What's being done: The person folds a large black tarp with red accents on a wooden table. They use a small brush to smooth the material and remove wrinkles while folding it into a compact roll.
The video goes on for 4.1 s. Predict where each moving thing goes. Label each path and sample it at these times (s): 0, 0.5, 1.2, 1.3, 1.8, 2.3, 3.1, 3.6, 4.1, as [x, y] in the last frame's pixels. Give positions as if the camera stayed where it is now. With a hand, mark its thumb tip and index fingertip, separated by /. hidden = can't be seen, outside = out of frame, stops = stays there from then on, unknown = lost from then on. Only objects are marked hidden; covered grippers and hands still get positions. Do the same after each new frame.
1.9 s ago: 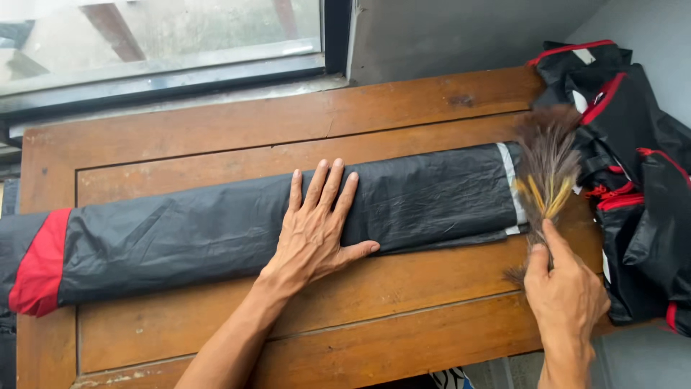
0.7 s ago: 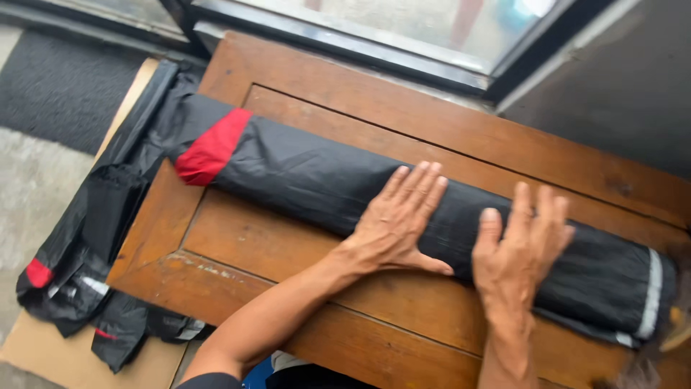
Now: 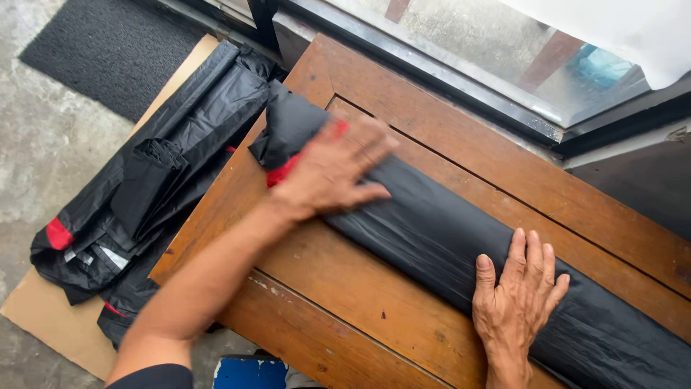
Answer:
left hand: [388, 195]/[397, 140] [363, 158]/[364, 114] [365, 157]/[370, 111] [367, 157]/[371, 111] [499, 249]/[513, 207] [504, 274]/[519, 226] [580, 369]/[628, 362] [614, 360]/[622, 338] outside/[619, 318]
right hand: [482, 261]/[521, 233] [408, 210]/[456, 179] [380, 206]/[431, 175] [420, 233]/[471, 205] [450, 241]/[495, 209] [549, 315]/[620, 303] outside outside [622, 333]/[671, 321]

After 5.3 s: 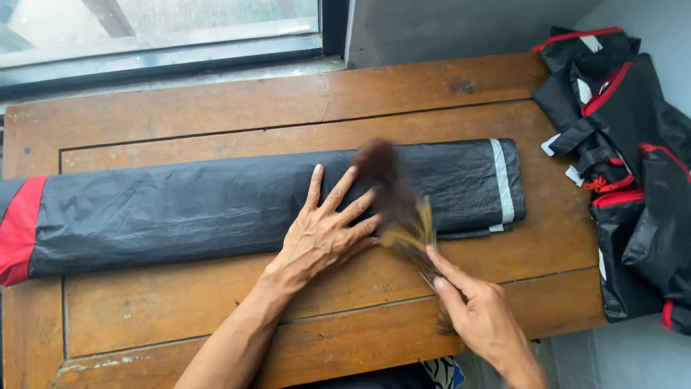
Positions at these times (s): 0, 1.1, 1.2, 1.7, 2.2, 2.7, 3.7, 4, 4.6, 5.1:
small brown feather brush: [410, 236] [485, 194] [392, 218] [488, 200] [385, 231] [473, 204] [363, 209] [426, 187] [310, 226] [137, 242]
left hand: [381, 237]/[382, 216] [372, 231]/[344, 156] [369, 234]/[343, 160] [369, 237]/[342, 161] [362, 235]/[339, 172] [369, 237]/[345, 162] [360, 248]/[332, 160] [364, 256]/[338, 159] [306, 223]/[302, 217] [99, 222]/[100, 205]
right hand: [439, 285]/[429, 251] [477, 248]/[485, 216] [408, 276]/[402, 238] [493, 248]/[493, 221] [403, 286]/[395, 253] [481, 254]/[482, 228] [364, 267]/[361, 230] [418, 237]/[425, 211] [327, 218]/[318, 196] [328, 220]/[333, 185]

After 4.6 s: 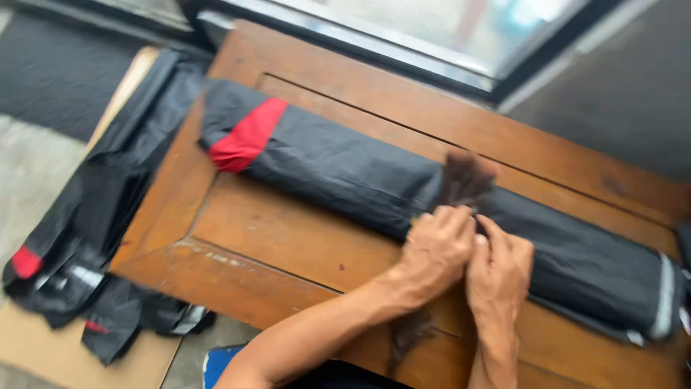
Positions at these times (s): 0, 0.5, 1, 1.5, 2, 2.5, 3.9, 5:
small brown feather brush: [443, 238] [291, 166] [265, 151] [214, 124] [359, 154] [550, 251] [690, 322] [648, 297]
left hand: [470, 236]/[468, 228] [300, 141]/[310, 129] [280, 112]/[275, 95] [226, 103]/[234, 94] [305, 118]/[296, 84] [357, 168]/[345, 109] [501, 279]/[531, 243] [512, 263]/[534, 241]
right hand: [483, 241]/[481, 219] [474, 243]/[495, 216] [324, 226]/[361, 182] [235, 180]/[248, 144] [358, 217]/[380, 181] [496, 292]/[517, 260] [634, 375]/[647, 349] [602, 349]/[609, 327]

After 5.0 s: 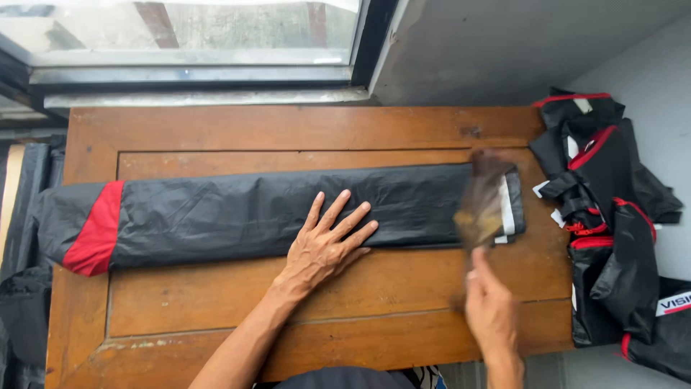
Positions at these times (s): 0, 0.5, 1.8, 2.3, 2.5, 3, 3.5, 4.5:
small brown feather brush: [478, 227] [386, 237] [545, 236] [539, 238] stops
left hand: [371, 246]/[377, 223] [365, 244]/[364, 220] [345, 246]/[344, 215] [370, 244]/[370, 237] [367, 242]/[371, 241] [370, 261]/[362, 245] [368, 244]/[352, 195] [305, 255]/[274, 209]
right hand: [473, 275]/[477, 253] [403, 290]/[399, 261] [533, 281]/[541, 254] [475, 240]/[487, 247] [480, 236]/[490, 247] [520, 246]/[529, 229] [371, 217]/[393, 187] [363, 241]/[393, 203]

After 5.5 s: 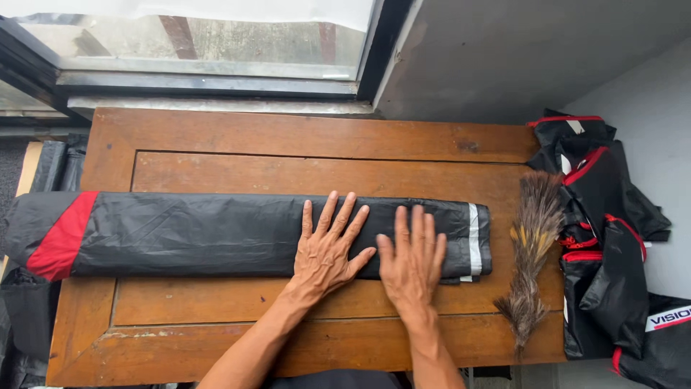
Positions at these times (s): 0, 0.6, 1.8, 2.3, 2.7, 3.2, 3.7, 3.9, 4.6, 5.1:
left hand: [375, 250]/[369, 207] [373, 254]/[364, 212] [370, 251]/[370, 210] [362, 265]/[345, 205] [326, 249]/[312, 199] [286, 265]/[240, 199] [257, 242]/[240, 198] [261, 260]/[221, 196] [232, 256]/[189, 194] [188, 249]/[128, 187]
right hand: [381, 237]/[401, 209] [453, 241]/[507, 226] [355, 235]/[381, 205] [342, 234]/[371, 198] [276, 241]/[311, 195] [280, 237]/[305, 196] [227, 243]/[256, 198] [237, 244]/[261, 198] [208, 241]/[231, 192] [145, 252]/[163, 192]

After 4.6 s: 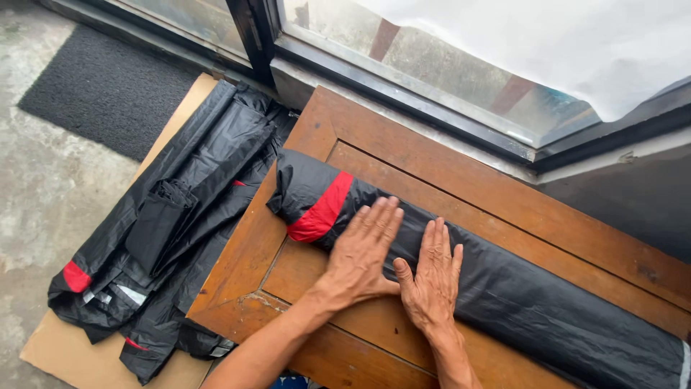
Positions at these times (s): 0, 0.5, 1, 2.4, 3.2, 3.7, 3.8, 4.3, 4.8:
folded black tarp with red patch and silver stripe: [459, 276] [459, 276] [459, 276] [459, 276] [477, 277] [476, 280] [480, 283] [409, 290] [424, 268]
left hand: [408, 284]/[403, 212] [365, 255]/[353, 181] [377, 262]/[358, 179] [574, 357]/[579, 357] [577, 362]/[575, 359] [538, 338]/[571, 325] [544, 323]/[555, 310] [460, 306]/[478, 281] [550, 306]/[553, 270]
right hand: [394, 260]/[429, 223] [339, 246]/[381, 200] [489, 307]/[541, 288] outside outside/[622, 375] [644, 388]/[637, 377] outside/[641, 379] outside [551, 351]/[576, 327]

